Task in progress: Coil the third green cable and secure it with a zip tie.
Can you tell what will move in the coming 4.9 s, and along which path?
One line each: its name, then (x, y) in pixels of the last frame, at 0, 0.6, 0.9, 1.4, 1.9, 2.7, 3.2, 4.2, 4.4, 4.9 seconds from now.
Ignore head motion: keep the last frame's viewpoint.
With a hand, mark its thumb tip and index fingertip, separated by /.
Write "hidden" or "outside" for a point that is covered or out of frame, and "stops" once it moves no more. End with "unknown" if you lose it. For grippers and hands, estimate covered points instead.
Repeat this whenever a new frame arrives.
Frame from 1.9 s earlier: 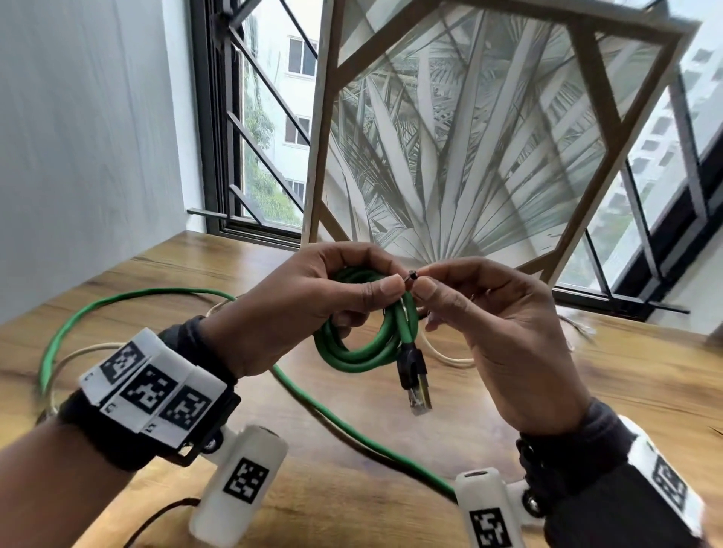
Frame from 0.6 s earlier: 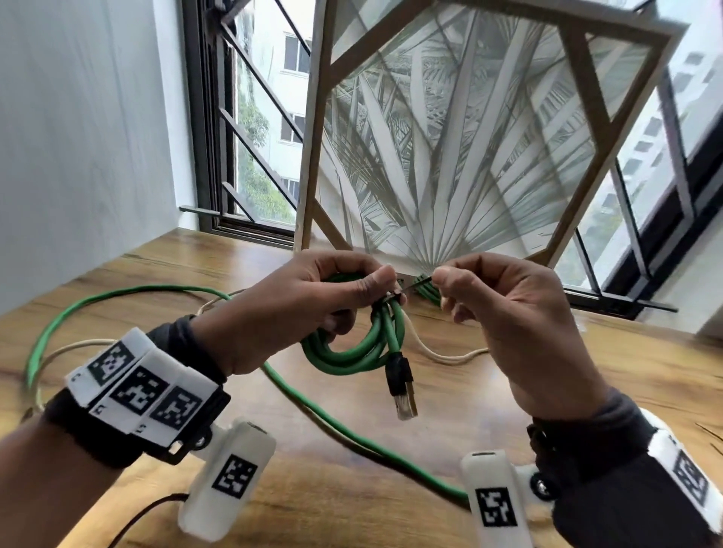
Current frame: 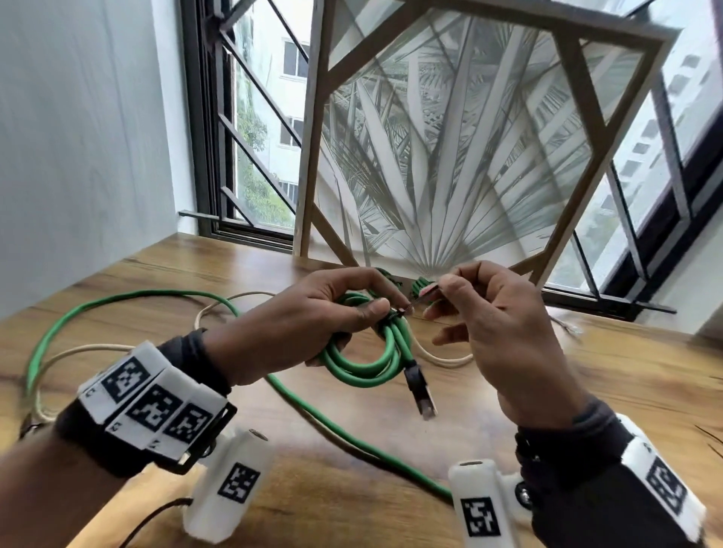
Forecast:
coiled green cable: (367, 348) (368, 353) (367, 347) (365, 343) (371, 345) (360, 339) (371, 319) (384, 318) (389, 322) (386, 314)
black zip tie: (404, 307) (384, 312) (385, 305) (396, 300) (378, 304) (369, 304) (376, 310) (392, 323) (390, 311) (374, 291)
left hand: (382, 304)/(396, 312) (376, 306)/(377, 324) (373, 305)/(379, 322) (371, 297)/(384, 316) (370, 298)/(379, 322) (379, 299)/(390, 281) (391, 285)/(404, 274) (392, 311)/(386, 270) (397, 306)/(398, 287) (389, 307)/(381, 280)
right hand: (447, 278)/(439, 291) (396, 306)/(395, 314) (405, 292)/(401, 302) (440, 279)/(430, 288) (392, 296)/(391, 302) (387, 315)/(376, 312) (383, 325)/(371, 308) (402, 315)/(402, 325) (395, 311)/(398, 323) (402, 328)/(399, 295)

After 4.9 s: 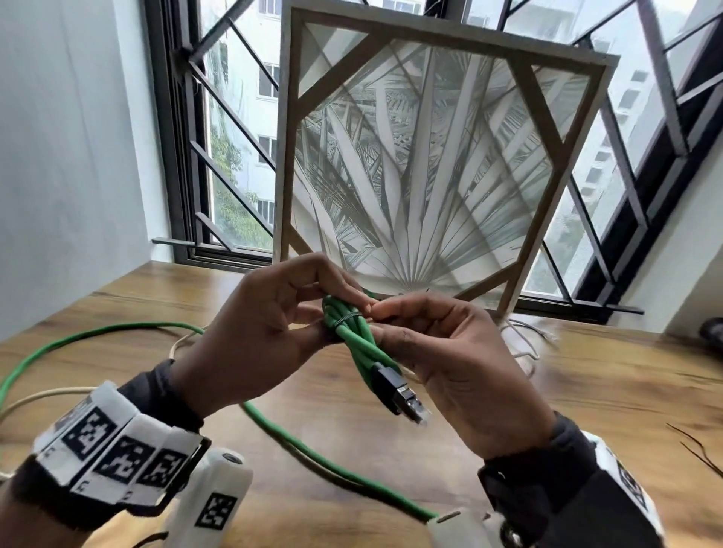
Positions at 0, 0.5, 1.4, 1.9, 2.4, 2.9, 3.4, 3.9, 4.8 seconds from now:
coiled green cable: (359, 341) (310, 328) hidden hidden hidden (288, 361) (294, 350) (321, 347) (315, 361)
black zip tie: (346, 319) (349, 303) (335, 323) (335, 323) (338, 325) (344, 325) (344, 320) (335, 312) (326, 340)
left hand: (361, 334)/(353, 307) (338, 317)/(364, 289) (336, 329)/(374, 244) (336, 322)/(375, 243) (334, 329)/(376, 248) (323, 336)/(373, 251) (327, 341)/(374, 253) (323, 352)/(362, 261) (308, 352)/(325, 333)
right hand: (375, 355)/(371, 321) (375, 325)/(367, 301) (350, 349)/(354, 341) (352, 333)/(356, 330) (359, 330)/(355, 320) (371, 324)/(365, 311) (370, 319)/(369, 311) (368, 319)/(361, 310) (348, 364)/(358, 356)

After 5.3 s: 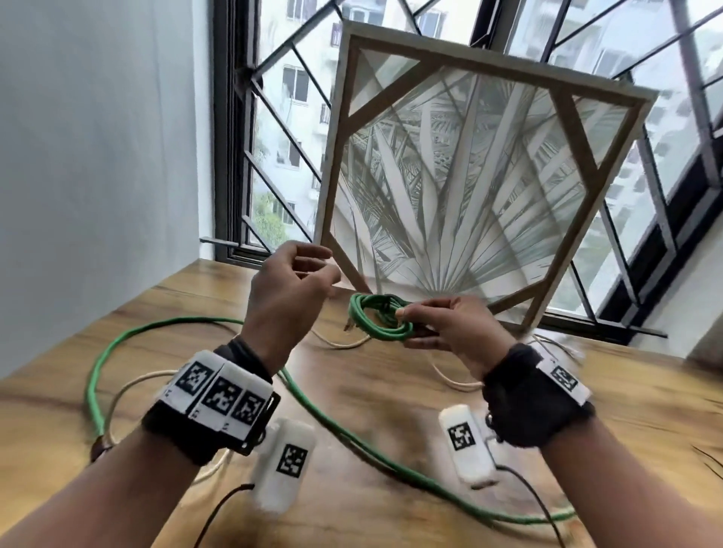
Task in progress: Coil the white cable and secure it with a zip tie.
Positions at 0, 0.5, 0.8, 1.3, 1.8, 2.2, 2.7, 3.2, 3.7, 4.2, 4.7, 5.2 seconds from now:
coiled green cable: (381, 316) (330, 286) (348, 302) stops
white cable: (337, 345) (337, 345) (337, 345) (337, 345) (387, 330) (395, 351) (384, 275) (327, 256) (331, 326) (382, 332) (441, 345) (431, 338)
left hand: (335, 265)/(331, 253) (318, 268)/(317, 260) (317, 269)/(316, 265) (342, 278)/(338, 276) (379, 281)/(368, 277) (403, 286)/(415, 322) (372, 258)/(364, 285) (291, 224)/(297, 220) (346, 279)/(338, 280) (380, 320)/(360, 329) (432, 348)/(405, 363) (417, 309)/(433, 311)
right hand: (398, 319)/(402, 319) (343, 288)/(364, 288) (349, 279)/(368, 289) (571, 377)/(543, 359) (552, 335)/(542, 333) (425, 276)/(415, 274) (411, 300)/(419, 314) (395, 321)/(411, 371) (332, 387)/(317, 408) (429, 282)/(449, 257) (489, 291)/(507, 269) (451, 306)/(455, 286)

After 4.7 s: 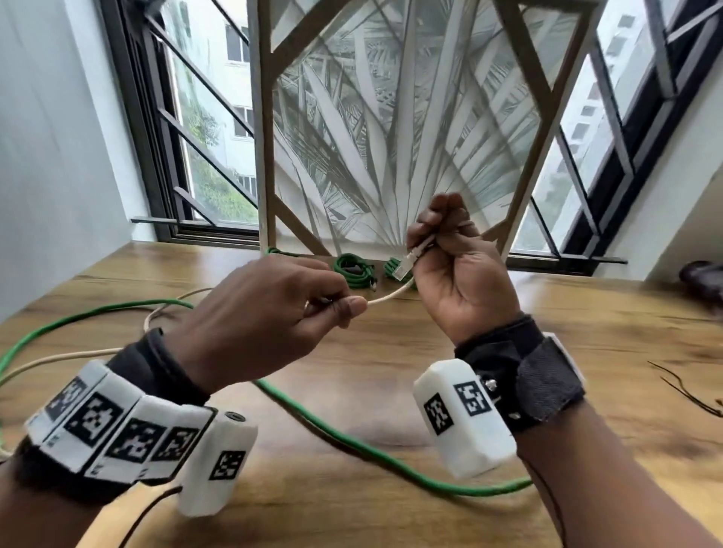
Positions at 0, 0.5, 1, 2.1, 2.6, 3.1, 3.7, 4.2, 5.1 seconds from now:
white cable: (390, 296) (380, 290) (350, 280) (351, 265) (388, 291) (403, 228) (410, 219) (345, 262) (347, 266)
left hand: (366, 298)/(344, 319) (337, 255)/(358, 255) (317, 228)/(326, 227) (340, 271)/(328, 302) (358, 340)/(364, 352) (373, 308)/(353, 304) (353, 273)/(331, 279) (300, 236)/(295, 242) (339, 282)/(343, 302)
right hand: (431, 228)/(446, 200) (394, 251)/(390, 227) (327, 298)/(304, 295) (391, 207)/(404, 237) (444, 211)/(460, 196) (380, 248)/(359, 244) (378, 239)/(367, 254) (322, 269)/(366, 318) (389, 224)/(420, 241)

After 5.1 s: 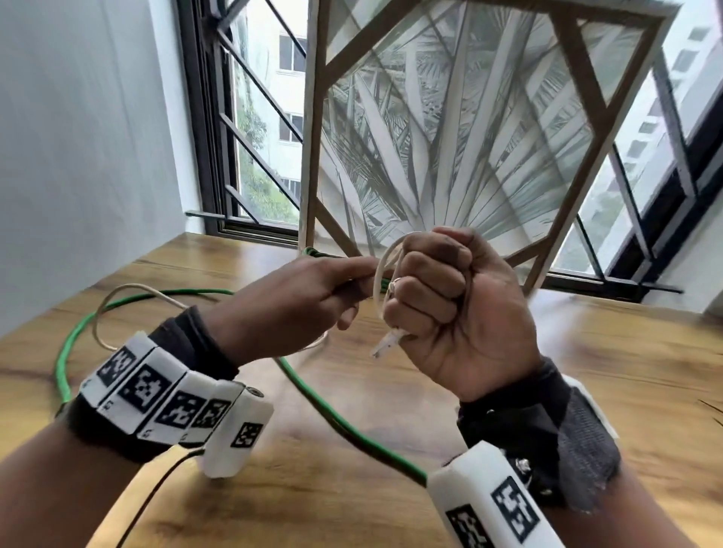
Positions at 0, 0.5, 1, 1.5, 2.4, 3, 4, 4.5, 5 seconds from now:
white cable: (382, 271) (426, 296) (424, 303) (417, 268) (394, 238) (440, 213) (439, 188) (417, 181) (454, 113)
long loose green cable: (307, 393) (307, 393) (307, 393) (307, 393) (307, 393) (307, 393) (307, 393) (307, 393) (335, 335)
left hand: (376, 284)/(378, 304) (414, 334)/(409, 343) (411, 292)/(384, 302) (406, 277)/(386, 277) (341, 303)/(328, 318) (277, 323)/(285, 273) (361, 301)/(356, 293) (306, 376)/(271, 351) (278, 180)/(279, 208)
right hand: (431, 232)/(461, 251) (487, 230)/(501, 235) (447, 251)/(450, 243) (412, 244)/(406, 280) (435, 231)/(444, 264) (551, 208)/(560, 241) (560, 206)/(548, 239) (564, 199)/(553, 235) (527, 210)/(519, 245)

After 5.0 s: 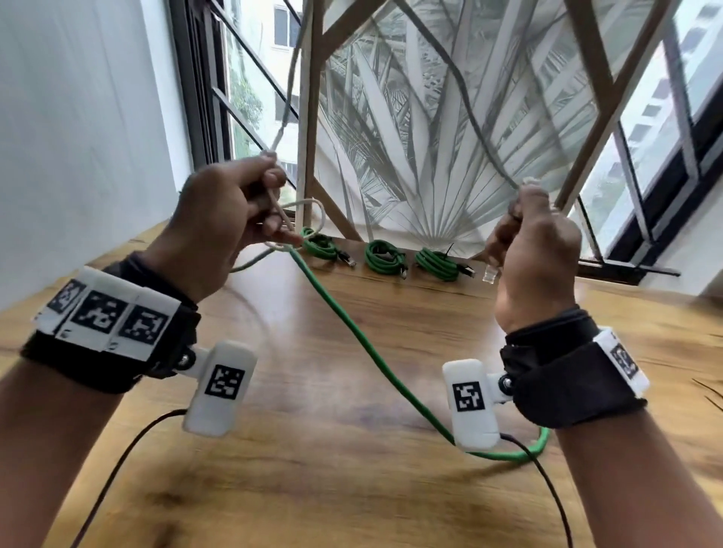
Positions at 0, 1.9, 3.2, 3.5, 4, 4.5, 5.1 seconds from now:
white cable: (458, 79) (312, 282) (356, 250) (360, 247) (425, 252) (443, 236) (427, 226)
long loose green cable: (333, 307) (291, 380) stops
left hand: (273, 152)/(275, 181) (13, 66)/(1, 68) (347, 221)/(337, 245) (344, 207)/(338, 235) (374, 275)/(384, 297) (388, 291)/(373, 290) (374, 253)/(358, 249)
right hand: (530, 186)/(521, 222) (329, 362)/(370, 345) (376, 224)/(387, 290) (374, 223)/(390, 279) (459, 203)/(470, 182) (448, 213)/(453, 196) (400, 232)/(390, 246)

